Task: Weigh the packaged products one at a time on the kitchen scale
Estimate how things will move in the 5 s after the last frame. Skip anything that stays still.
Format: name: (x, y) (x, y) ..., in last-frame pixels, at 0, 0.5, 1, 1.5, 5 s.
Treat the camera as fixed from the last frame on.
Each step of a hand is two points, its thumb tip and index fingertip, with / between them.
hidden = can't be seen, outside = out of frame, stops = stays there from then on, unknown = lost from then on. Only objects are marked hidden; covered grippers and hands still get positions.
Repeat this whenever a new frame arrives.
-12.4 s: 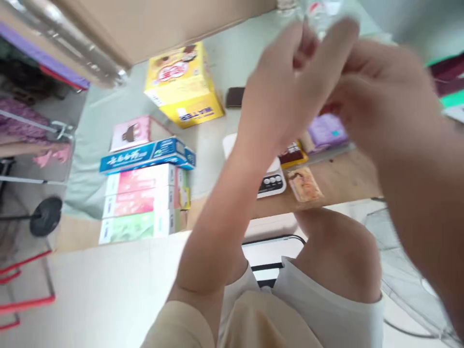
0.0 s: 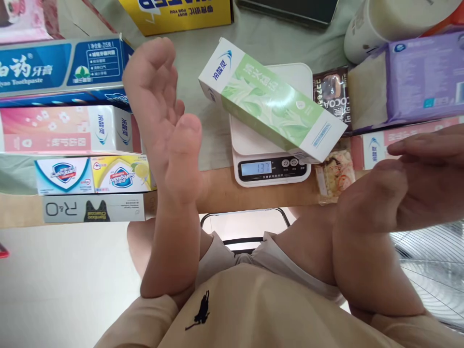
green toothpaste box: (270, 102) (270, 102) (271, 99) outside outside
left hand: (186, 145)/(162, 50) (200, 146)/(180, 51) (218, 123)/(208, 64) (212, 143)/(192, 36) outside/(455, 215)
right hand: (368, 165)/(373, 150) (388, 160)/(398, 145) (328, 156)/(340, 137) (356, 157)/(358, 140) outside

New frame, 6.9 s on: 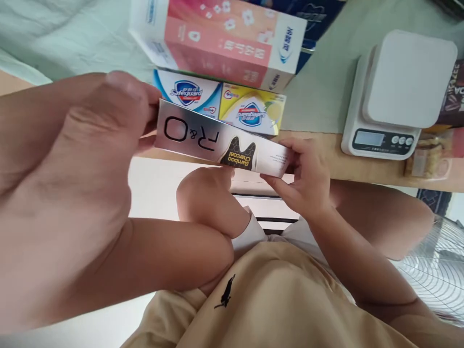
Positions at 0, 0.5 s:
silver R&O bamboo charcoal box: (221, 142) (449, 9)
right hand: (264, 175)/(277, 145) (456, 100)/outside

